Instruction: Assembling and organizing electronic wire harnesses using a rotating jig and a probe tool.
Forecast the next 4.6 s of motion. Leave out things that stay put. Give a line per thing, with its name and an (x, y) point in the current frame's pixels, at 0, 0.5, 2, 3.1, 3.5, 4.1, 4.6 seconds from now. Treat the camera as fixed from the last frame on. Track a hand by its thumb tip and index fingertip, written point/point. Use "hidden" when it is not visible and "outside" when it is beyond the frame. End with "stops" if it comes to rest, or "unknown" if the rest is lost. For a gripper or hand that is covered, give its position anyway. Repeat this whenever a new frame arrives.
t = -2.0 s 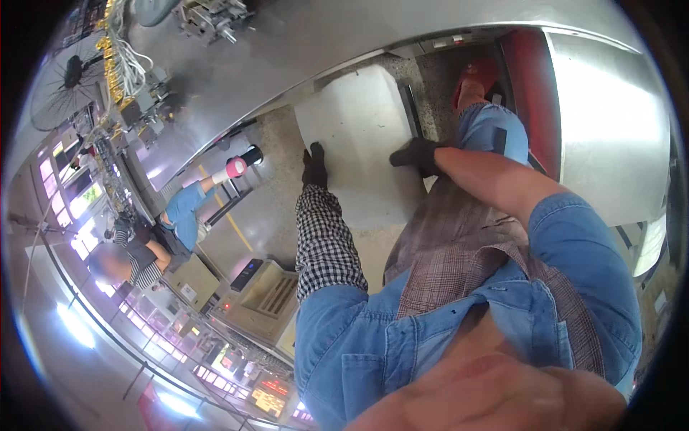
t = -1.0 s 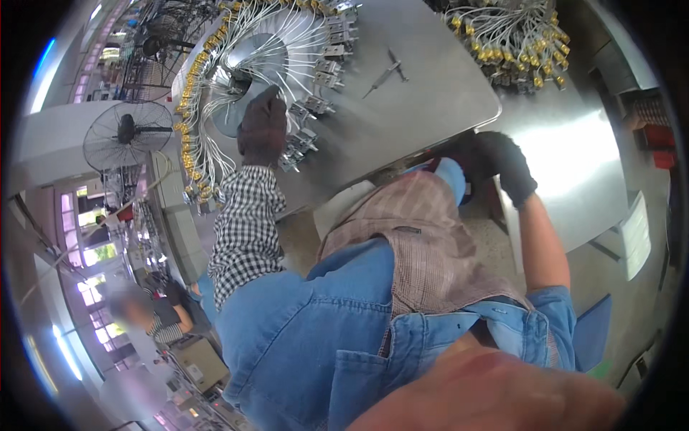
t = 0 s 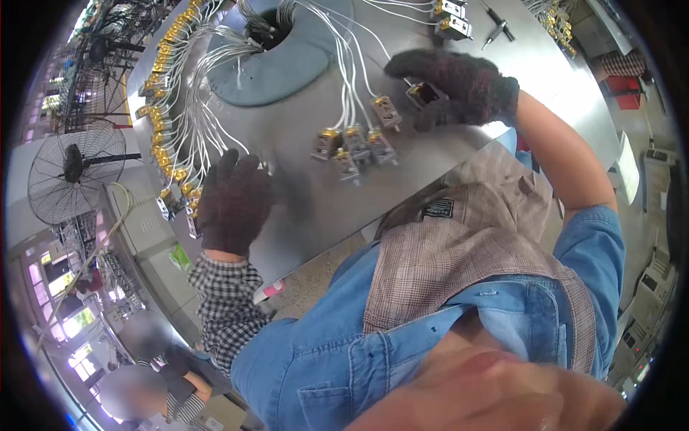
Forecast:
bundle of white wires with metal and brass connectors: (258, 59) (245, 74) (245, 72) (253, 81) (258, 69) (260, 83) (256, 93)
left hand: (279, 195)/(269, 177) (390, 198)/(359, 146) (382, 136)/(366, 94) (395, 141)/(366, 108) (396, 156)/(364, 117) (377, 186)/(349, 121) (409, 161)/(376, 129)
right hand: (420, 126)/(394, 72) (414, 126)/(392, 67) (404, 110)/(371, 69) (414, 126)/(384, 95) outside (446, 129)/(406, 75) (429, 154)/(400, 119)

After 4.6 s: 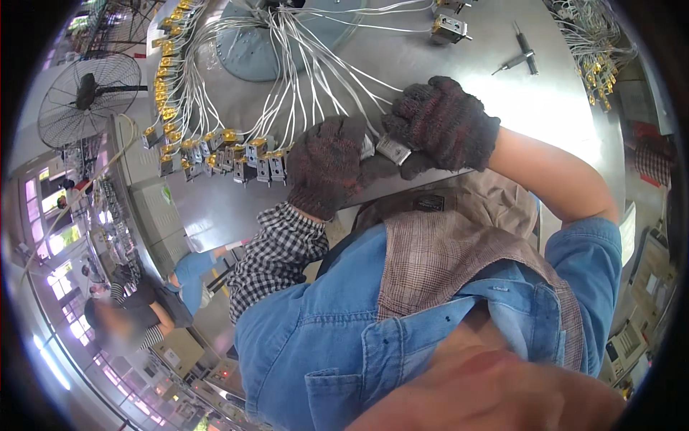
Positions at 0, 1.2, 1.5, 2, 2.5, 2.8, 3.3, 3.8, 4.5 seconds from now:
bundle of white wires with metal and brass connectors: (269, 54) (277, 36) (276, 39) (271, 37) (273, 38) (273, 38) (280, 32) (283, 16) (259, 86)
left hand: (384, 164)/(359, 124) (379, 171)/(359, 130) (382, 174)/(361, 130) (387, 177)/(360, 127) (387, 177)/(360, 131) (388, 173)/(362, 131) (385, 177)/(367, 123) (415, 155)/(378, 88) (367, 180)/(335, 125)
right hand: (406, 164)/(385, 121) (459, 29)/(463, 11) (448, 41)/(444, 13) (452, 40)/(447, 8) (456, 32)/(452, 10) (454, 37)/(449, 11) (441, 76)/(421, 29) (424, 109)/(403, 76) (366, 145)/(348, 124)

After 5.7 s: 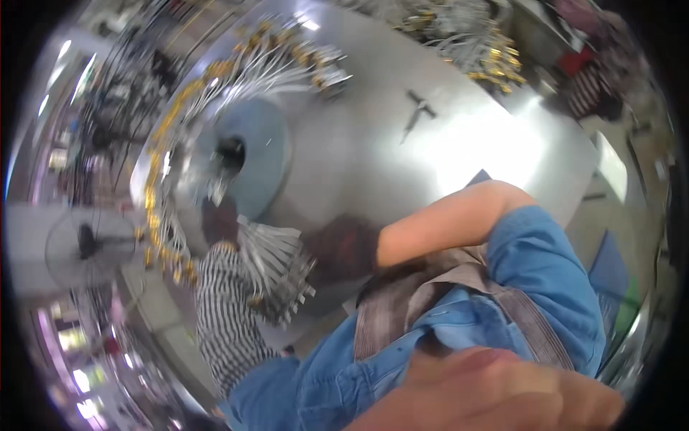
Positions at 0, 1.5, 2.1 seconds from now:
bundle of white wires with metal and brass connectors: (221, 178) (229, 198) (237, 209)
round blue-grey rotating jig: (242, 158) (228, 195) (228, 195)
left hand: (228, 199)/(218, 197) (326, 276)/(287, 238) (320, 279)/(286, 252)
right hand: (317, 276)/(315, 248) (338, 213)/(321, 194) (354, 232)/(309, 206)

